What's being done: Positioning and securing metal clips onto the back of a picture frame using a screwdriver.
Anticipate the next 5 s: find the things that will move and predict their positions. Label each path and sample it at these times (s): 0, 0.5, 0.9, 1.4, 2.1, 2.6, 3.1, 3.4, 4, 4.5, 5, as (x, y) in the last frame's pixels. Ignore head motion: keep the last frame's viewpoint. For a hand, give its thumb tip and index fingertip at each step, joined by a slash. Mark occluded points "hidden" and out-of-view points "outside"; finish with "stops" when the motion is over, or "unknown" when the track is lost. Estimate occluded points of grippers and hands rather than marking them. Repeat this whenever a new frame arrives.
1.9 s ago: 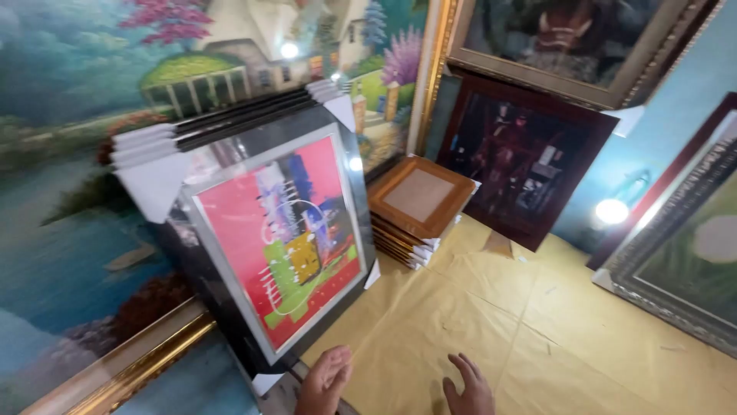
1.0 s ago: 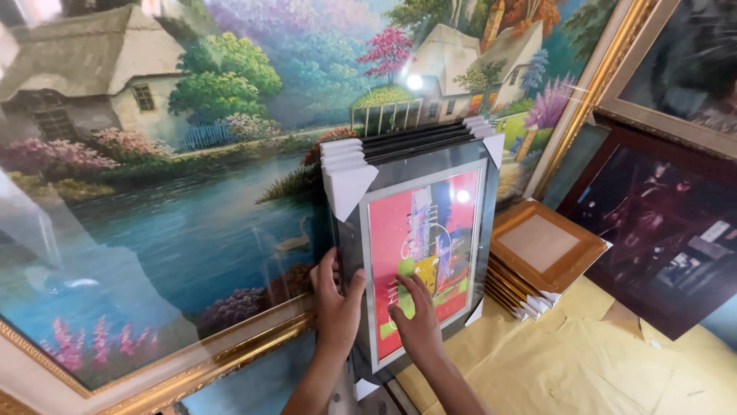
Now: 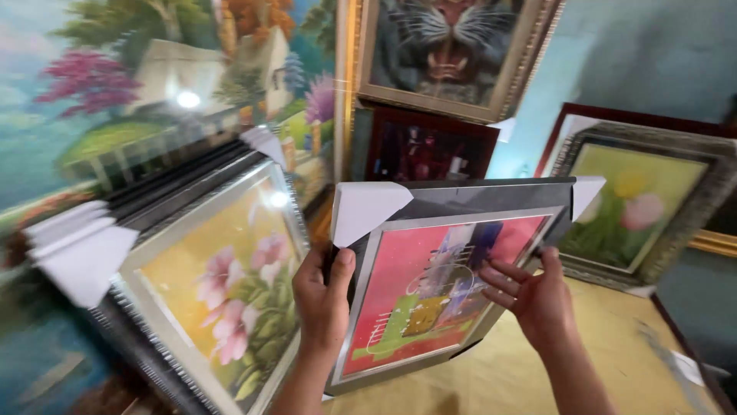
black plastic-wrapped picture frame with red abstract art: (443, 286) (592, 307) (535, 315) (479, 341) (473, 357) (474, 356) (472, 357) stops
left hand: (346, 251)/(345, 269) (463, 217)/(517, 243) (406, 253)/(435, 264) (412, 337)/(400, 342) (444, 381)/(427, 349) (446, 385)/(427, 350) (441, 387)/(425, 352) (439, 389)/(422, 353) (439, 390)/(422, 353) (454, 392)/(437, 358) outside
right hand: (551, 249)/(505, 257) outside (714, 362)/(676, 335) (577, 394)/(563, 397) (536, 408)/(564, 386) (527, 408)/(545, 386) outside outside/(555, 395) outside outside outside

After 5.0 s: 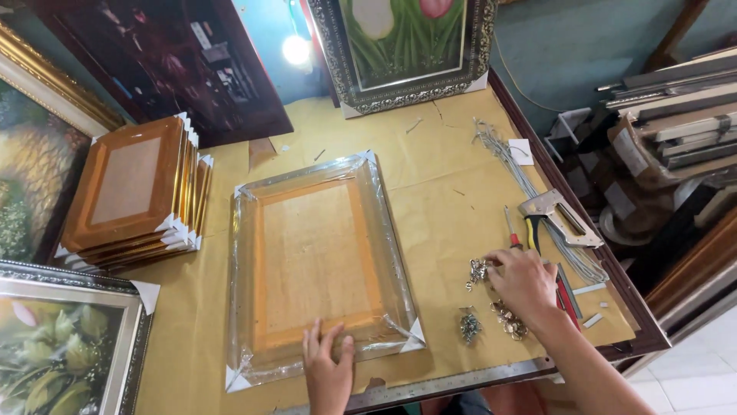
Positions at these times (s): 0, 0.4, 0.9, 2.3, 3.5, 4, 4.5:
handful of small metal clips: (479, 270) (481, 270) (423, 279) (394, 305) (383, 305) (385, 314) (383, 313)
left hand: (351, 337)/(344, 323) (381, 278)/(393, 268) (352, 280)/(397, 269) (362, 280)/(399, 274) stops
right hand: (489, 270)/(487, 262) (484, 276)/(484, 270) (418, 284)/(417, 282) (446, 286)/(456, 296) (470, 278)/(473, 274) (436, 267)/(441, 265) (461, 285)/(467, 288)

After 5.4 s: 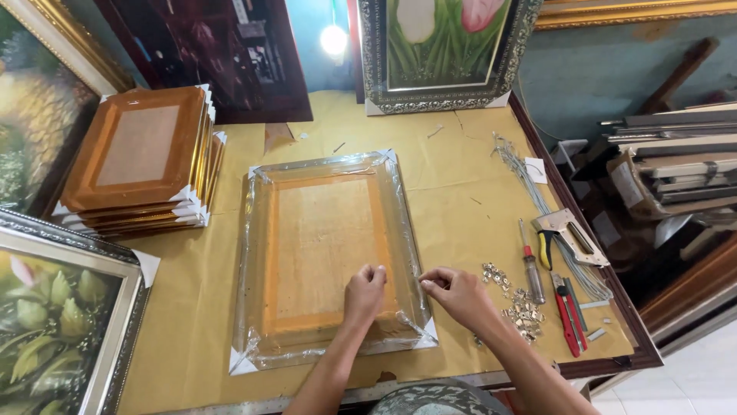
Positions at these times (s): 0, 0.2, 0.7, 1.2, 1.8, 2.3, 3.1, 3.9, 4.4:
handful of small metal clips: (371, 281) (373, 282) (376, 287) (369, 285) (358, 282) stops
left hand: (386, 271)/(386, 285) (389, 269)/(389, 277) (333, 281)/(341, 266) (331, 281)/(342, 270) (357, 281)/(357, 276) (352, 286)/(353, 277) (354, 284)/(353, 275) (356, 286)/(354, 278) (354, 282)/(352, 271)
right hand: (422, 286)/(419, 281) (415, 291)/(411, 284) (394, 286)/(388, 281) (372, 282)/(371, 280) (363, 280)/(368, 290) (352, 284)/(350, 277) (352, 285)/(351, 278) (351, 287)/(352, 283) (354, 280)/(359, 279)

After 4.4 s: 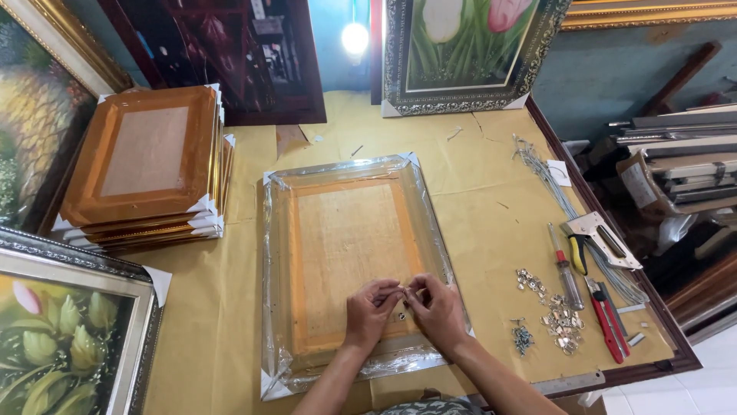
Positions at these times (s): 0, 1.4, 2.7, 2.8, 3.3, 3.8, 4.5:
left hand: (403, 295)/(399, 283) (399, 299)/(392, 289) (396, 300)/(387, 286) (398, 300)/(388, 287) (396, 300)/(383, 289) (399, 299)/(389, 284) (387, 288)/(380, 279)

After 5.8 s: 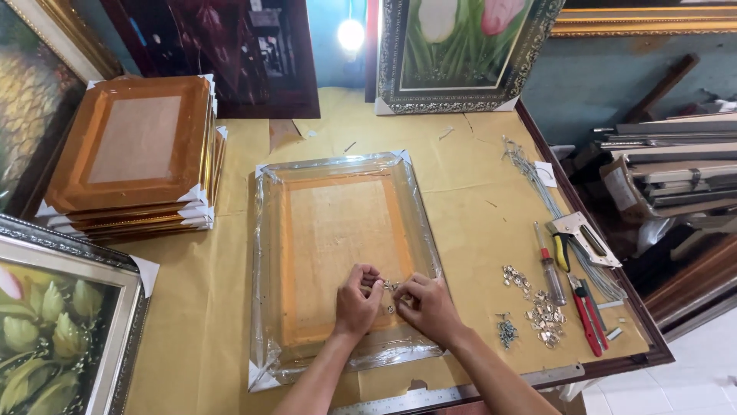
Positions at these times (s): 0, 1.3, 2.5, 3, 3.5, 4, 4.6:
left hand: (381, 281)/(379, 277) (396, 293)/(395, 292) (399, 293)/(397, 289) (397, 292)/(395, 292) (397, 289)/(394, 292) (396, 294)/(389, 296) (397, 293)/(393, 291)
right hand: (396, 304)/(397, 303) (400, 292)/(404, 289) (399, 290)/(400, 297) (402, 292)/(399, 295) (399, 288)/(399, 290) (403, 288)/(406, 295) (408, 286)/(409, 286)

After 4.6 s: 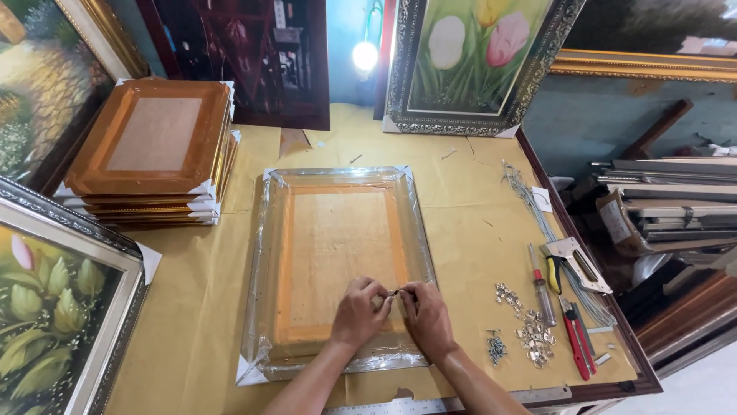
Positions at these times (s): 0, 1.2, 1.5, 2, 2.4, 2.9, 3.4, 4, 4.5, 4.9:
left hand: (390, 300)/(386, 298) (388, 298)/(385, 288) (390, 299)/(389, 292) (392, 302)/(390, 299) (395, 304)/(391, 309) (397, 305)/(392, 303) (395, 306)/(392, 305) (388, 301)/(388, 298) (387, 299)/(387, 298) (373, 286)/(375, 286)

